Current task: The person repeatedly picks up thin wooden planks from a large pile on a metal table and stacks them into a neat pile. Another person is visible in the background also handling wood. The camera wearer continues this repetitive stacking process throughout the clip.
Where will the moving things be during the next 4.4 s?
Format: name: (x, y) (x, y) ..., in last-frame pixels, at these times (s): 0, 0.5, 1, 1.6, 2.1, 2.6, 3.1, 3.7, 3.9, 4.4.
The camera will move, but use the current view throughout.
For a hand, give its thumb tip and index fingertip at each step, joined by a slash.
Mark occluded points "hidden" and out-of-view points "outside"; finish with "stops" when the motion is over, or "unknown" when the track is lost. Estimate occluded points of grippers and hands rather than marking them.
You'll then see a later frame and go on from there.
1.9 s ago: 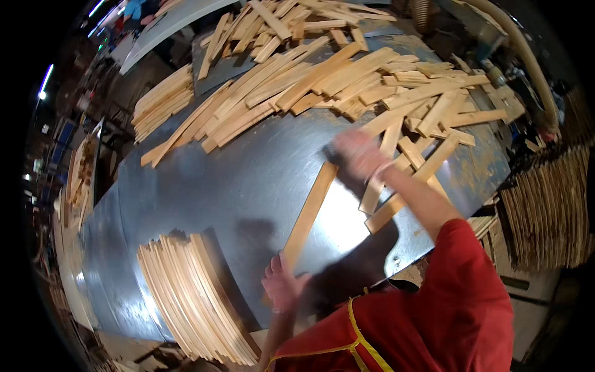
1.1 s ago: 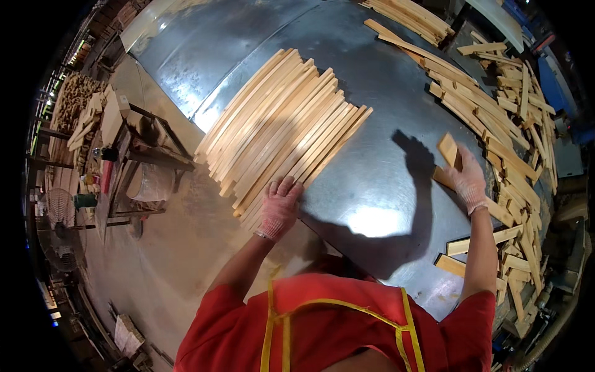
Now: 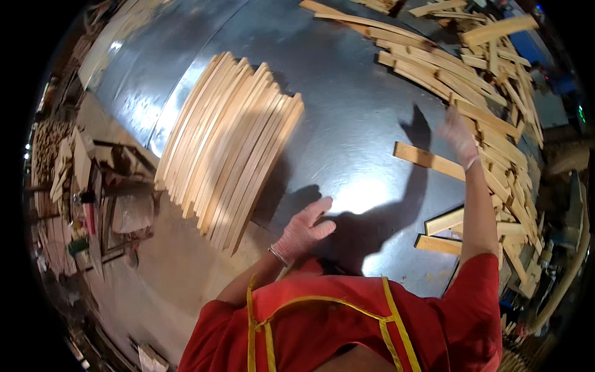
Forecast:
thin wooden plank: (446, 167) (396, 136) (283, 164) (275, 169) (275, 169) hidden hidden hidden hidden hidden
thin wooden plank: (456, 219) (456, 219) (456, 219) (414, 213) (318, 183) (256, 185) (266, 188) (266, 188) (266, 188) hidden
thin wooden plank: hidden hidden (449, 175) (449, 175) (427, 170) (263, 187) (277, 189) stops
thin wooden plank: hidden hidden hidden hidden hidden hidden hidden (228, 166) (228, 170) (216, 175)
left hand: (331, 225)/(329, 201) (300, 254)/(296, 232) (253, 234)/(246, 212) (365, 242)/(371, 208) (302, 221)/(300, 207) (244, 219)/(237, 206) (198, 223)/(205, 229) (202, 228)/(216, 220) (211, 226)/(216, 229) (205, 227)/(215, 228)
right hand: (439, 126)/(447, 109) (387, 117)/(394, 111) (331, 172)/(334, 158) (398, 223)/(393, 196) (431, 139)/(426, 145) (284, 165)/(288, 163) (301, 199)/(307, 182) (331, 194)/(332, 181) (321, 193)/(324, 180) (276, 196)/(288, 174)

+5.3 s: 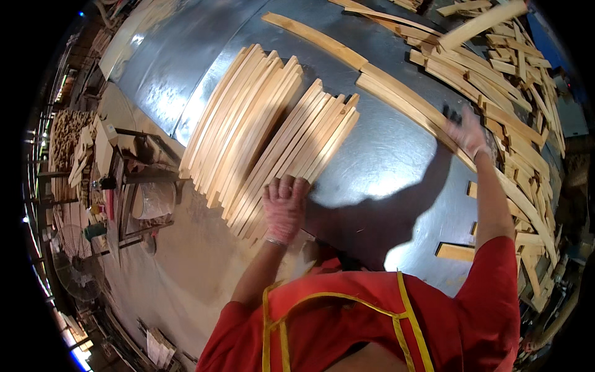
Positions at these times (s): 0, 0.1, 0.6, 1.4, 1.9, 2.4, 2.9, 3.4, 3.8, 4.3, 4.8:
wide stack of wooden planks: (265, 141) (257, 143) (260, 141) (260, 141) (260, 141) (266, 141) (258, 110) (228, 55) (219, 62) stops
thin wooden plank: (482, 25) (468, 28) hidden hidden hidden hidden hidden hidden hidden hidden hidden
thin wooden plank: (409, 113) (394, 105) (370, 174) (323, 165) (319, 152) (311, 155) hidden hidden hidden hidden hidden
long thin wooden plank: (416, 100) (399, 96) (376, 170) (313, 161) (498, 25) (454, 13) stops
thin wooden plank: hidden hidden (356, 243) (356, 243) (407, 195) (276, 153) (253, 109) (243, 40) hidden hidden hidden
thin wooden plank: hidden hidden hidden (385, 102) (385, 102) (385, 102) (385, 102) (385, 102) (341, 103) (290, 91) (279, 103)
thin wooden plank: hidden hidden hidden hidden hidden hidden (485, 171) (485, 171) (485, 171) (388, 131) (285, 105)
left hand: (303, 194)/(302, 183) (293, 191)/(290, 182) (259, 240)/(248, 229) (283, 257)/(277, 233) (302, 202)/(304, 181) (203, 152)/(188, 144) (194, 129)/(190, 129) (246, 124)/(238, 100) (309, 147)/(313, 138) (269, 144)/(272, 138) (265, 156)/(259, 143)
right hand: (447, 124)/(463, 104) (432, 150)/(443, 122) (350, 220)/(376, 205) (290, 197)/(293, 188) (408, 192)/(433, 174) (301, 179)/(328, 159) (276, 159)/(284, 155) (286, 65)/(300, 58) (344, 116)/(359, 103) (393, 144)/(406, 142) (294, 128)/(309, 128)

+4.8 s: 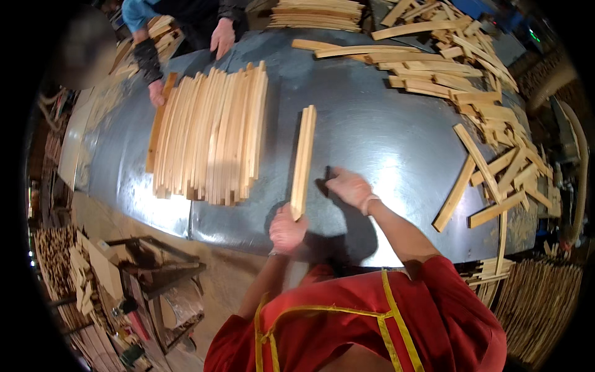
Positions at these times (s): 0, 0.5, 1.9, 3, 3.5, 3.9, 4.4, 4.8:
thin wooden plank: (299, 163) (307, 181) (325, 172) (324, 187) (324, 187) (324, 187) hidden hidden
thin wooden plank: (307, 163) (314, 183) (330, 175) (327, 189) (327, 189) (327, 189) hidden hidden
thin wooden plank: (456, 193) (420, 183) (331, 178) (330, 191) (330, 191) (330, 191) hidden hidden
long thin wooden plank: hidden hidden hidden (434, 201) (334, 193) (342, 193) stops
thin wooden plank: hidden hidden (496, 207) (496, 207) (443, 189) (507, 61) hidden hidden
thin wooden plank: hidden hidden hidden (482, 156) (454, 172) (454, 172) (395, 170) (308, 166)
thin wooden plank: hidden hidden hidden hidden (492, 146) (492, 146) (492, 146) (470, 159)
left hand: (305, 217)/(291, 207) (360, 228)/(350, 197) (321, 225)/(306, 203) (394, 244)/(393, 230) (323, 242)/(308, 224) (361, 246)/(353, 220) (410, 205)/(409, 202) (314, 218)/(304, 205)
right hand: (327, 182)/(334, 176) (411, 206)/(418, 191) (380, 186)/(378, 178) (490, 187)/(495, 177) (434, 214)/(432, 209) (491, 118)/(491, 114) (444, 163)/(441, 145) (444, 173)/(442, 158)

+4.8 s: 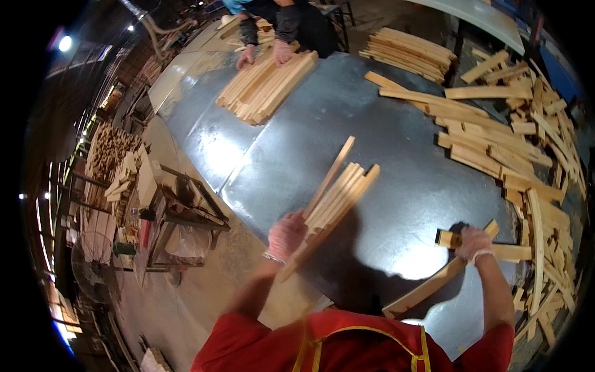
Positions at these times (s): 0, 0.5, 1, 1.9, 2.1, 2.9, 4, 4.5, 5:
thin wooden plank: (325, 186) (329, 203) (325, 203) (325, 203) hidden hidden hidden hidden hidden
thin wooden plank: (483, 247) (403, 274) (365, 268) (299, 206) (303, 212) hidden hidden hidden hidden
thin wooden plank: hidden (428, 243) (385, 237) (363, 236) (343, 224) (341, 222) hidden hidden hidden
short wooden plank: hidden hidden hidden hidden hidden (310, 210) (291, 204) (298, 217) (289, 225)
thin wooden plank: hidden hidden (491, 242) (491, 242) (491, 242) (491, 242) (418, 254) (337, 239) (336, 238)
thin wooden plank: hidden hidden hidden hidden hidden hidden hidden (504, 239) (468, 224)
left hand: (307, 229)/(305, 215) (313, 241)/(303, 219) (322, 248)/(318, 229) (302, 233)/(302, 224) (303, 238)/(303, 224) (304, 232)/(296, 217) (293, 211)/(292, 205) (303, 218)/(298, 210) (369, 296)/(373, 271)
right hand: (456, 253)/(465, 237) (414, 207)/(424, 207) (380, 286)/(401, 262) (342, 256)/(350, 244) (329, 255)/(339, 237) (431, 230)/(438, 213) (411, 263)/(419, 259) (325, 258)/(343, 239) (474, 233)/(475, 215)

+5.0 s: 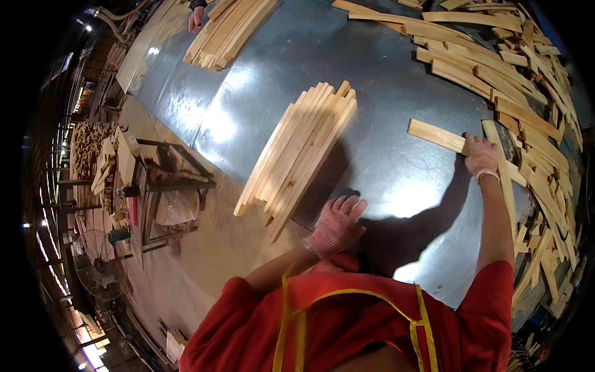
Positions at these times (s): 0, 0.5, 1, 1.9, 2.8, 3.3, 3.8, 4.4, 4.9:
thin wooden plank: (502, 172) (447, 207) (323, 172) (318, 165) hidden hidden hidden hidden hidden
thin wooden plank: (460, 145) (473, 158) (361, 180) (324, 170) hidden hidden hidden hidden hidden
thin wooden plank: hidden (515, 168) (515, 168) (426, 191) (344, 159) (338, 156) (338, 156) hidden hidden
thin wooden plank: hidden hidden hidden (486, 162) (430, 173) (345, 157) (346, 155) hidden hidden
thin wooden plank: hidden hidden hidden hidden (515, 164) (515, 164) (438, 161) (347, 162) (348, 155)
thin wooden plank: hidden hidden hidden hidden hidden hidden hidden (542, 203) (513, 159)
left hand: (360, 229)/(360, 200) (387, 226)/(393, 198) (315, 228)/(310, 213) (365, 222)/(368, 191) (305, 219)/(306, 204) (310, 216)/(314, 200) (309, 214)/(315, 201) (320, 221)/(318, 200) (316, 213)/(317, 209)
right hand: (467, 158)/(467, 138) (482, 191)/(497, 174) (363, 190)/(366, 194) (484, 171)/(488, 146) (419, 177)/(438, 165) (422, 151)/(427, 129) (435, 177)/(440, 167) (334, 197)/(342, 185) (510, 156)/(512, 139)

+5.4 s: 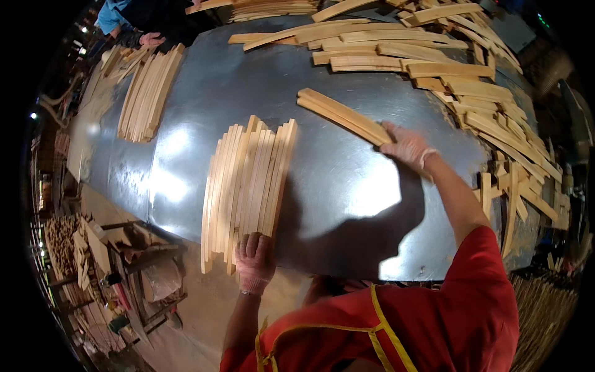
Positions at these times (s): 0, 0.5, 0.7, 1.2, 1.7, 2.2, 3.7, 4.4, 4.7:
thin wooden plank: (351, 126) (279, 186) (280, 181) hidden hidden hidden hidden hidden hidden
thin wooden plank: (363, 123) (288, 188) (290, 184) hidden hidden hidden hidden hidden hidden
thin wooden plank: (485, 200) (485, 200) (492, 247) (447, 242) (426, 244) (315, 212) (287, 210) hidden hidden
thin wooden plank: hidden (514, 212) (514, 212) (514, 212) (499, 209) (326, 213) (295, 215) hidden hidden
thin wooden plank: hidden hidden hidden hidden hidden hidden (336, 198) (289, 207) (290, 201)
thin wooden plank: hidden hidden hidden hidden hidden hidden (366, 194) (297, 207) (299, 202)
long thin wooden plank: hidden (492, 149) (492, 149) (492, 149) (492, 149) (492, 149) (492, 149) (425, 125) (503, 56)
left hand: (268, 247)/(269, 243) (282, 254)/(273, 230) (283, 253)/(278, 230) (394, 251)/(408, 226) (387, 246)/(392, 225) (312, 270)/(300, 258) (344, 225)/(332, 208) (298, 227)/(291, 221) (293, 228)/(285, 220)
right hand: (380, 150)/(384, 126) (312, 223)/(320, 208) (450, 204)/(458, 198) (479, 207)/(488, 196) (491, 200)/(498, 195) (327, 191)/(327, 200) (355, 246)/(361, 230) (431, 140)/(430, 128) (457, 112)/(461, 100)

